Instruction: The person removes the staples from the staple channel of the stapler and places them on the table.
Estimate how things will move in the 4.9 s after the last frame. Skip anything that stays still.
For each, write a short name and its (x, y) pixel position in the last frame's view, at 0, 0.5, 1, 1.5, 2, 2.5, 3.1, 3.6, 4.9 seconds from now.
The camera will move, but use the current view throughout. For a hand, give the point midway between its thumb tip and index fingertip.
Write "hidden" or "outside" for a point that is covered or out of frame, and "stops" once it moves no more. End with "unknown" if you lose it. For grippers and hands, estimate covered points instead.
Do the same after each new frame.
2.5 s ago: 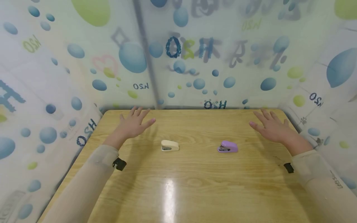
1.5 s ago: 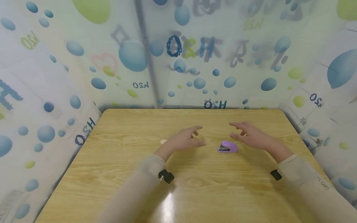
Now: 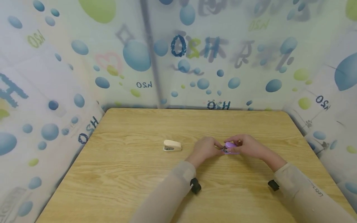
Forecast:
purple stapler: (230, 149) (231, 148) (231, 149) (232, 149) (234, 149) (236, 148) (239, 149) (241, 148) (232, 151)
right hand: (225, 146) (223, 146) (224, 146) (226, 145) (237, 143) (240, 144) (246, 145) (250, 145) (229, 146)

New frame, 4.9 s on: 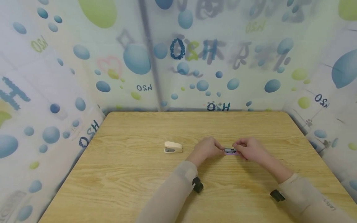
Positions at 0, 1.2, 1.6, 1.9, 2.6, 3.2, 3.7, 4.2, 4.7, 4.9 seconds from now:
purple stapler: (233, 151) (230, 152) (228, 152) (228, 153) (228, 152) (237, 152) (242, 150) stops
strip of staples: (229, 150) (228, 150) (227, 150) (227, 149) (227, 149) (237, 141) (248, 137) (259, 134) (264, 138) (266, 140)
right hand: (230, 147) (228, 151) (226, 148) (223, 147) (224, 148) (233, 140) (246, 137) (257, 135) (262, 137) (263, 139)

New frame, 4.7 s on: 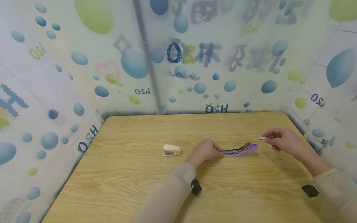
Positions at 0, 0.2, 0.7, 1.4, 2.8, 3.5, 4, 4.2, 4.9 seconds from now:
strip of staples: (262, 138) (264, 140) (263, 146) (262, 151) stops
left hand: (222, 154) (222, 154) (221, 154) (221, 154) (221, 154) (221, 155) (195, 146) (178, 140) (164, 150)
right hand: (260, 138) (262, 140) (262, 146) (261, 151) (261, 152) (256, 138) (209, 122) (193, 125) (163, 144)

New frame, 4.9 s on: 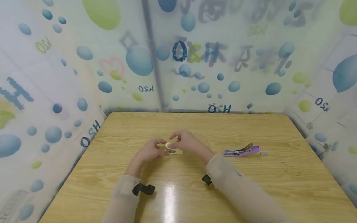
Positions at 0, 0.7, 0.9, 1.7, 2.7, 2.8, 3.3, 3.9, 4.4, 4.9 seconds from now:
cream stapler: (173, 149) (168, 148) (169, 148) (173, 147) (179, 148) (178, 148) (178, 148) (177, 147) (178, 147) (182, 145)
right hand: (166, 142) (162, 147) (163, 146) (170, 142) (189, 143) (189, 143) (184, 135) (167, 147) (170, 150) (169, 152)

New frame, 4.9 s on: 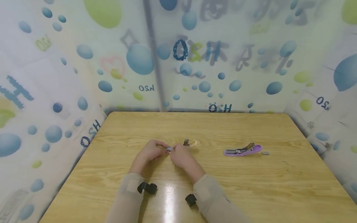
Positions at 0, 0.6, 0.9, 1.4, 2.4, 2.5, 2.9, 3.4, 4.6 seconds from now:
strip of staples: (171, 149) (169, 149) hidden hidden (189, 132) (194, 133) (203, 142) (204, 149) (203, 150)
right hand: (170, 151) (166, 149) (164, 147) (163, 147) (186, 132) (192, 133) (202, 142) (203, 149) (202, 151)

